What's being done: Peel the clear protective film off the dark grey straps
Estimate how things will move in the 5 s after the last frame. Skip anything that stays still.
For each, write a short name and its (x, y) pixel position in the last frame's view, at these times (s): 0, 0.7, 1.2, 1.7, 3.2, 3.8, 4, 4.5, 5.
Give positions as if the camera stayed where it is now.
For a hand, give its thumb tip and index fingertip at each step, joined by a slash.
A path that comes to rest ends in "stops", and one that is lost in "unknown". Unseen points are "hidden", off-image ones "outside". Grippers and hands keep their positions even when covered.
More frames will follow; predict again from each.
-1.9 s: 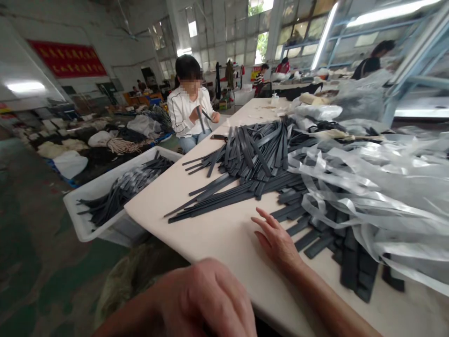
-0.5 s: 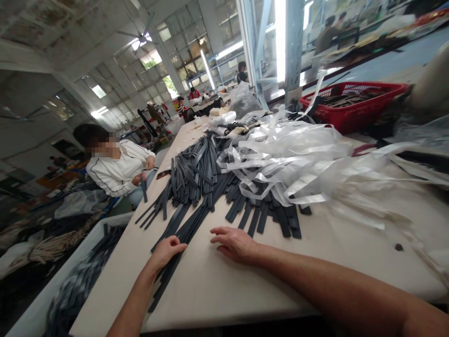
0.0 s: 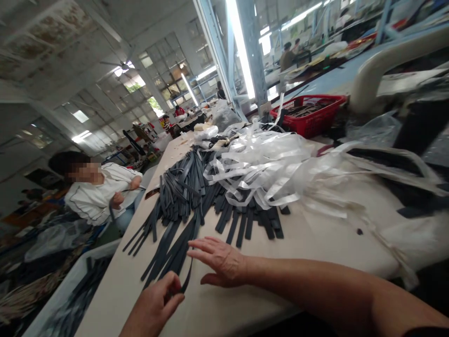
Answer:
dark grey strap: (187, 279) outside (407, 333) (343, 299) (224, 276) (260, 275) (270, 299) (242, 299) (237, 298)
clear plastic film sleeve: hidden hidden (226, 170) (112, 232) (205, 294) (202, 292) (201, 290) (209, 285) (209, 288)
clear plastic film sleeve: hidden hidden hidden (155, 224) (187, 263) stops
left hand: (179, 293)/(174, 294) (261, 222)/(260, 216) (228, 171)/(226, 172) (115, 235)/(107, 244) (210, 292)/(209, 301) (198, 289)/(199, 290) (197, 284)/(198, 288) (208, 278)/(207, 281) (204, 278)/(205, 288)
right hand: (200, 284)/(186, 253) outside outside (354, 323)/outside (211, 294)/(216, 301) (250, 222)/(245, 223) (241, 265)/(248, 290) (241, 307)/(249, 336) (238, 310)/outside

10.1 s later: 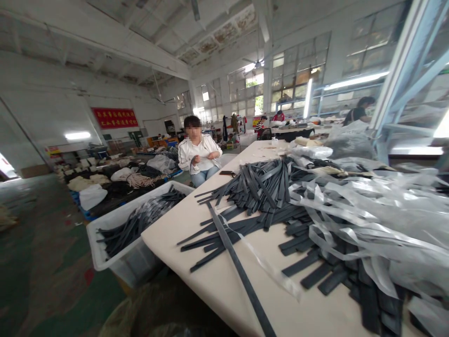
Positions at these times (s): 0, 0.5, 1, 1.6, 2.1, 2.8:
dark grey strap: hidden (273, 331) outside outside outside (252, 301)
clear plastic film sleeve: hidden (273, 331) outside outside outside (243, 310)

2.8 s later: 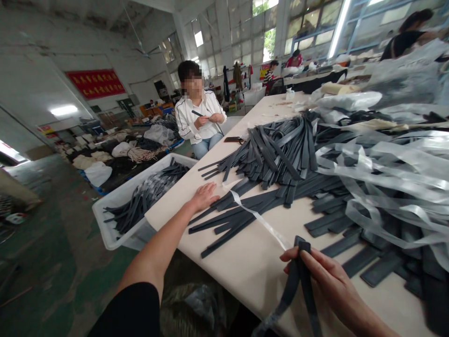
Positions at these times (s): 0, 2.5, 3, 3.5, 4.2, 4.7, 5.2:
dark grey strap: (282, 307) (138, 186) hidden hidden hidden hidden hidden
clear plastic film sleeve: (272, 318) (138, 186) hidden hidden hidden hidden hidden
clear plastic film sleeve: (258, 217) (258, 217) (258, 217) (258, 217) (268, 229) (268, 254) (260, 240)
left hand: (217, 198)/(215, 187) (82, 214)/(92, 215) (141, 248)/(142, 242) (236, 268)/(240, 268) (305, 334)/(305, 318) (316, 326)/(311, 322) outside
right hand: (300, 249)/(284, 259) (190, 149)/(191, 141) unknown

